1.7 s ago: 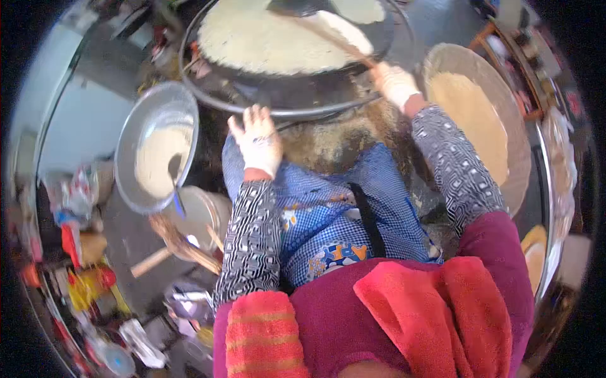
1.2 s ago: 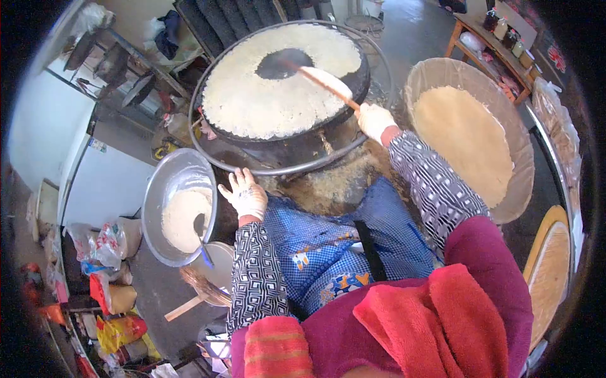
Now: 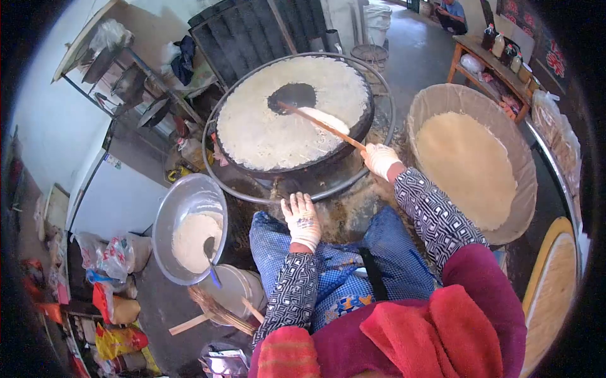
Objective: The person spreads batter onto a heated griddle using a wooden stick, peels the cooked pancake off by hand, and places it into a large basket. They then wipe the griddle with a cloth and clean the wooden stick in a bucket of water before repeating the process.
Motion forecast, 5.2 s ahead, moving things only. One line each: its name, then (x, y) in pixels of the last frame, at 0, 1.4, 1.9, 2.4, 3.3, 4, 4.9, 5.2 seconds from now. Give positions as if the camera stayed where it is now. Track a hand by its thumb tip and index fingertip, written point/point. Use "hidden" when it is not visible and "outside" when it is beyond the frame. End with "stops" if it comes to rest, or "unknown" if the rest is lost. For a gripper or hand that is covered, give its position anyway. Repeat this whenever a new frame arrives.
tapered wooden spreading stick: (324, 127) (318, 126) (314, 123) (307, 128) (327, 115) (333, 106) stops
left hand: (313, 213)/(304, 195) (270, 211)/(264, 198) (243, 208)/(232, 193) (283, 216)/(270, 199) (278, 198)/(275, 187) (265, 217)/(259, 200) (271, 219)/(266, 200) (250, 211)/(244, 197)
right hand: (362, 153)/(368, 152) (357, 145)/(366, 142) (355, 144)/(363, 144) (354, 144)/(363, 144) (364, 140)/(368, 140) (371, 139)/(372, 139) (370, 134)/(371, 135) (369, 129)/(375, 132)

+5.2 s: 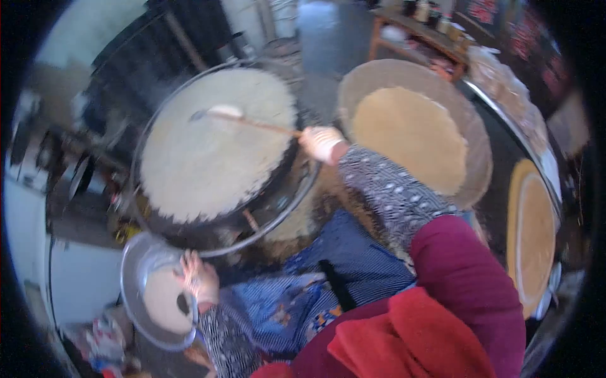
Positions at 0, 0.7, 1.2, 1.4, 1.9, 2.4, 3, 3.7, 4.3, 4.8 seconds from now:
tapered wooden spreading stick: (256, 124) (254, 127) (247, 118) (228, 126) (253, 140) (224, 150) (227, 180) (242, 192) (264, 141) (182, 217)
metal ladle with blue handle: (187, 312) (187, 312) (187, 312) (187, 312) (187, 312) (187, 312) (187, 319) (189, 171) (165, 212) (184, 309)
left hand: (206, 267)/(194, 254) (263, 242)/(252, 235) (204, 257)/(201, 252) (187, 252)/(189, 251) (219, 253)/(219, 255) (253, 268)/(236, 251) (208, 336)/(196, 335) (222, 214)/(202, 202) (182, 253)/(183, 244) (191, 327)/(194, 324)
right hand: (301, 141)/(308, 142) (308, 146)/(316, 143) (300, 126)/(308, 125) (268, 141)/(275, 137) (283, 170)/(281, 161) (254, 174)/(254, 166) (258, 210)/(253, 200) (280, 234)/(270, 220) (295, 173)/(291, 163) (226, 242)/(216, 230)

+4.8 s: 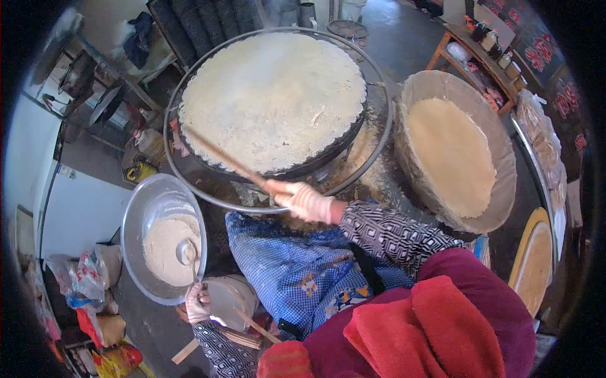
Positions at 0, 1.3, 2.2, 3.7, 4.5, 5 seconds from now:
round rotating griddle with metal ring: (274, 106) (286, 101) (273, 105) (269, 108) (269, 114) (244, 138)
tapered wooden spreading stick: (232, 163) (330, 134) (274, 133) (330, 83) (344, 49) (282, 180)
left hand: (197, 285)/(199, 282) (317, 230)/(312, 201) (305, 210)/(296, 203) (317, 209)/(306, 199) (200, 192)/(199, 190) (273, 211)/(271, 215)
right hand: (276, 201)/(266, 186) (357, 158)/(349, 145) (329, 159)/(314, 141) (376, 119)/(362, 102) (369, 77)/(365, 70) (328, 216)/(314, 194)

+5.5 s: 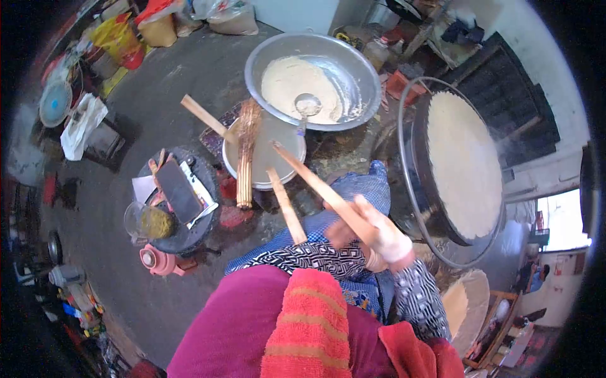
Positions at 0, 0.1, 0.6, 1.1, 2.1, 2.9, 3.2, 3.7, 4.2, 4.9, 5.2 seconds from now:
round rotating griddle with metal ring: (458, 168) (458, 168) (458, 168) (475, 188) (452, 172) (452, 172) (452, 172) (452, 172) (450, 171) (456, 175) (456, 175)
tapered wooden spreading stick: (324, 191) (286, 178) (258, 197) stops
long flat wooden stick: (287, 208) (287, 208) (395, 206) (481, 212) (458, 260) (407, 175) (455, 268) (424, 206) (439, 175) (466, 268) (465, 225)
left hand: (357, 241)/(354, 238) (349, 239)/(347, 235) (383, 256)/(383, 251) (418, 191)/(430, 183) (461, 257)/(477, 245) (412, 164)/(426, 136) (459, 267)/(481, 250) (428, 190)/(443, 177) (404, 186)/(407, 178) (472, 262)/(486, 252) (468, 219)/(477, 207)
right hand: (357, 211)/(331, 213) (306, 210)/(294, 207) (462, 300)/(442, 304) (443, 295)/(439, 289) (440, 307)/(437, 298) (408, 241)/(421, 225) (423, 314)/(425, 306) (420, 272)/(419, 256) (435, 236)/(437, 222) (442, 314)/(441, 305) (458, 277)/(456, 265)

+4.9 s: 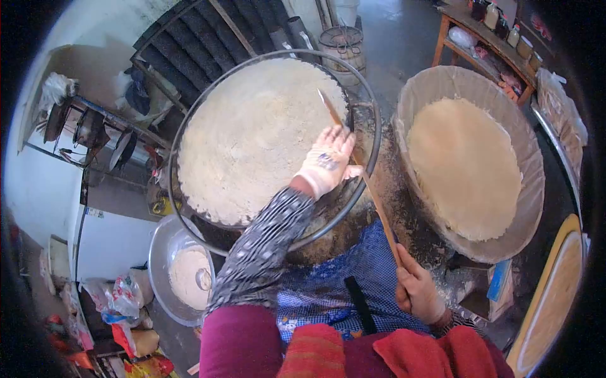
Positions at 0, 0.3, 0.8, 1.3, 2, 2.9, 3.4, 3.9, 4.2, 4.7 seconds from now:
long flat wooden stick: (364, 178) (305, 164) (235, 249) (350, 181) (239, 227) (352, 204) (308, 211) (235, 247) (225, 249) (249, 230)
left hand: (355, 171)/(347, 135) (301, 157)/(288, 136) (226, 242)/(207, 220) (348, 171)/(334, 140) (226, 256)/(207, 240) (348, 210)/(330, 168) (297, 198)/(281, 170) (222, 254)/(202, 239) (245, 259)/(235, 248) (300, 265)/(281, 246)
right hand: (398, 271)/(395, 249) (357, 228)/(345, 215) (293, 283)/(283, 260) (389, 256)/(381, 239) (301, 284)/(295, 261) (397, 298)/(397, 274) (368, 273)/(354, 259) (298, 286)/(292, 265) (278, 279)/(271, 259) (319, 288)/(312, 264)

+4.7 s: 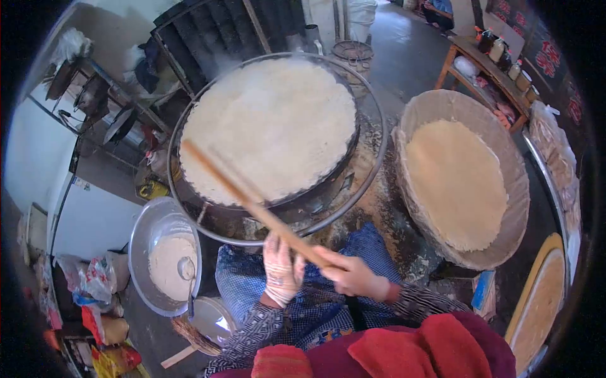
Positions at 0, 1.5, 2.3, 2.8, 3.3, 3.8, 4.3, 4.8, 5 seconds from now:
long flat wooden stick: (258, 210) (240, 174) (202, 166) (267, 159) (203, 248) (173, 369) (209, 366) (324, 353) hidden
left hand: (304, 251)/(289, 229) (276, 185)/(256, 149) (231, 175)/(215, 154) (205, 233)/(204, 226) (319, 291)/(314, 270) outside/(175, 370) outside outside outside/(489, 369)
right hand: (325, 274)/(317, 251) (329, 245)/(327, 222) (277, 210)/(271, 197) (356, 198)/(344, 177) (313, 249)/(304, 233) (260, 341)/(240, 336) (249, 357)/(240, 341) (426, 293)/(434, 282) (465, 294)/(483, 285)

